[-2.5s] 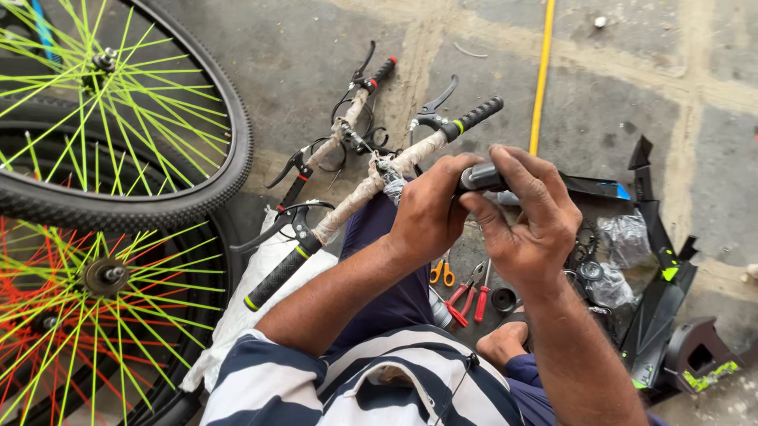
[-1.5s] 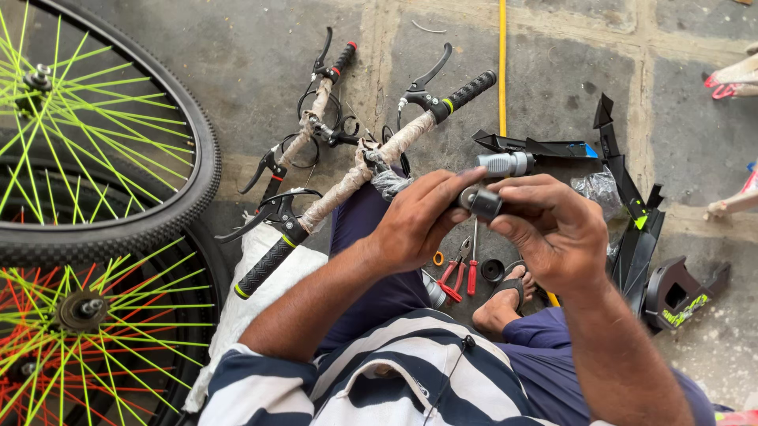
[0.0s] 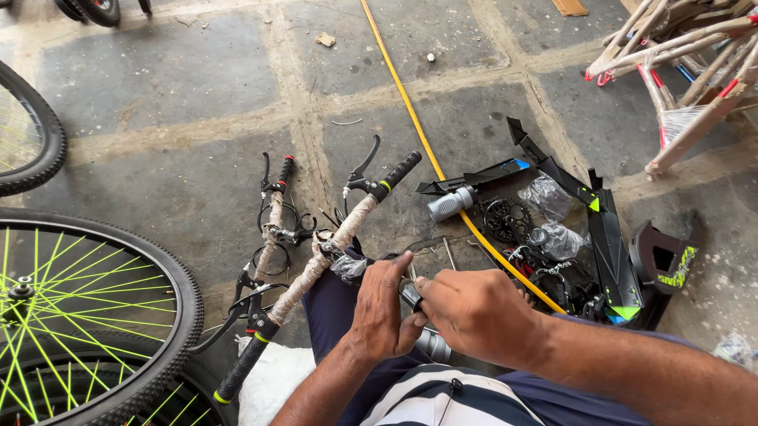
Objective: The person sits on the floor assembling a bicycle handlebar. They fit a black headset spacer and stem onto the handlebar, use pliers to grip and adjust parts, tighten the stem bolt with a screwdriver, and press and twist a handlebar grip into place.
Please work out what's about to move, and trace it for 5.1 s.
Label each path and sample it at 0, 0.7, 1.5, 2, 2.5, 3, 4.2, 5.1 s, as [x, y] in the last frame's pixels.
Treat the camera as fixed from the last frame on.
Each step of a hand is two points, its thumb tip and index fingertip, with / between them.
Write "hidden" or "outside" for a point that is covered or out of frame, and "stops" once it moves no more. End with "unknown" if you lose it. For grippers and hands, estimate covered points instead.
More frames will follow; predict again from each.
wrapped handlebar with stem and green-ringed black grips: [332, 247] [337, 252] [334, 257] [340, 261] [338, 265] [341, 265] [348, 265] [355, 266]
small black stem wedge: [412, 296] [430, 289] [452, 268] [450, 260] [451, 299] [462, 311] [467, 310] [478, 328]
left hand: [426, 313]/[405, 253] [439, 305]/[429, 262] [420, 289]/[412, 260] [415, 296]/[403, 278] [439, 304]/[434, 272] [459, 322]/[453, 279] [464, 332]/[459, 281] [484, 351]/[468, 298]
right hand: [425, 311]/[420, 286] [447, 294]/[449, 288] [459, 265]/[451, 252] [460, 260]/[443, 240] [455, 299]/[453, 282] [477, 312]/[465, 297] [482, 307]/[475, 296] [492, 332]/[485, 317]

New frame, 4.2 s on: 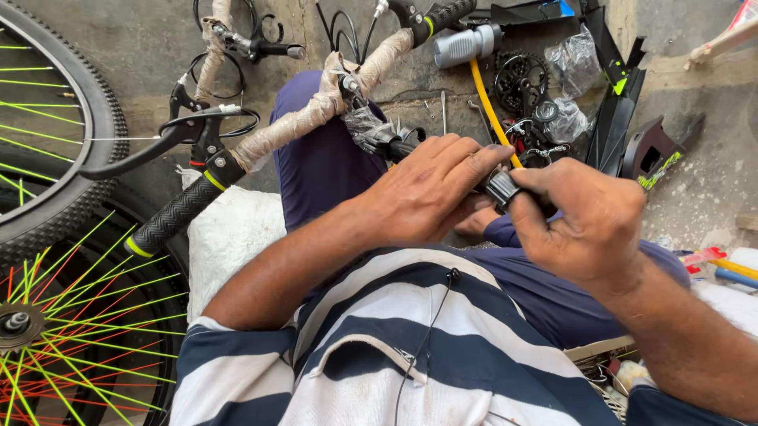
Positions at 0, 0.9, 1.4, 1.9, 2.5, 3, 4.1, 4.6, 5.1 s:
wrapped handlebar with stem and green-ringed black grips: [343, 92] [351, 95] [355, 99] [365, 88] [359, 89] [362, 85] [368, 78] [338, 55] [302, 71]
small black stem wedge: [502, 188] [499, 209] [498, 206] [509, 190] [486, 191] [502, 176] [520, 166] [413, 59] [411, 51]
left hand: [485, 212]/[504, 148] [503, 238]/[499, 171] [505, 230]/[494, 186] [492, 215]/[505, 162] [476, 205]/[480, 174] [487, 192]/[497, 144] [480, 184]/[495, 148] [427, 83]/[429, 51] [415, 84]/[405, 35]
right hand: [523, 187]/[521, 172] [512, 216]/[516, 198] [514, 205]/[513, 195] [537, 191]/[526, 157] [489, 198]/[455, 142] [493, 193]/[501, 139] [619, 158]/outside [515, 122]/[546, 35] [440, 127]/[460, 66]

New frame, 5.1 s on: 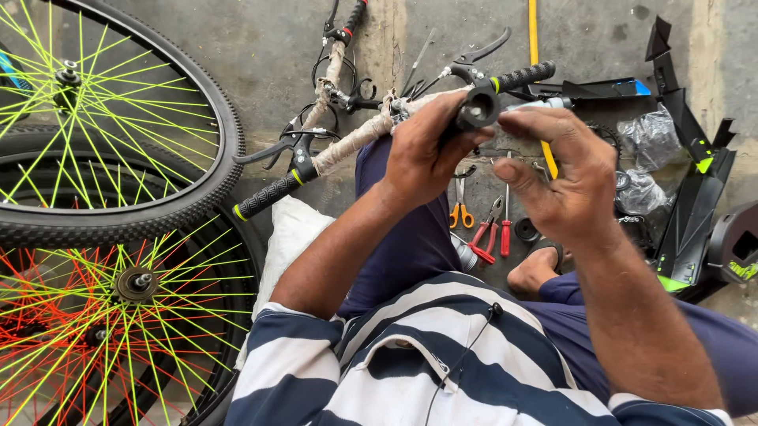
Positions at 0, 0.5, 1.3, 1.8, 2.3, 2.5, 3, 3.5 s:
wrapped handlebar with stem and green-ringed black grips: [394, 117] [389, 119] [390, 110] [394, 103] [411, 97] [408, 98] [408, 113] [440, 128]
small black stem wedge: [478, 109] [470, 105] [455, 99] [460, 110] [461, 120] [471, 120] [467, 118] [405, 118]
left hand: [479, 134]/[475, 98] [473, 135]/[474, 118] [437, 103]/[454, 85] [441, 116]/[446, 64] [440, 123]/[466, 88] [447, 123]/[468, 88] [441, 122]/[466, 89] [371, 128]/[410, 104]
right hand: [494, 164]/[515, 121] [397, 87]/[411, 30] [457, 125]/[455, 70] [444, 136]/[444, 90] [452, 136]/[454, 96] [465, 137]/[459, 100] [461, 135]/[456, 97] [567, 132]/[579, 117]

